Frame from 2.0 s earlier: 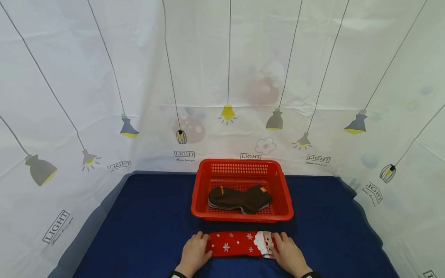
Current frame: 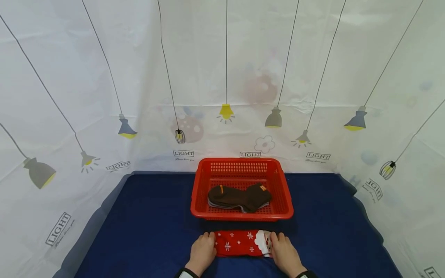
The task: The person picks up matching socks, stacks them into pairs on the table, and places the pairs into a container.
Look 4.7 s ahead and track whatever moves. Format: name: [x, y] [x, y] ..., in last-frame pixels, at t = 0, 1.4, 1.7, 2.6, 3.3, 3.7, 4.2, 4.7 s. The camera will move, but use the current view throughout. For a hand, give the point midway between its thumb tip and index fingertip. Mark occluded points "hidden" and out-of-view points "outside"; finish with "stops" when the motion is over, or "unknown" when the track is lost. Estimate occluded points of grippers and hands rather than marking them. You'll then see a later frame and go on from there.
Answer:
red Santa sock: [242, 242] [243, 243] [244, 243] [244, 235] [242, 217] [241, 210] [241, 201] [241, 192]
left hand: [214, 239] [213, 241] [214, 241] [212, 235] [211, 217] [212, 210] [213, 201] [214, 190]
right hand: [271, 238] [272, 239] [274, 240] [277, 231] [274, 213] [272, 205] [270, 197] [269, 186]

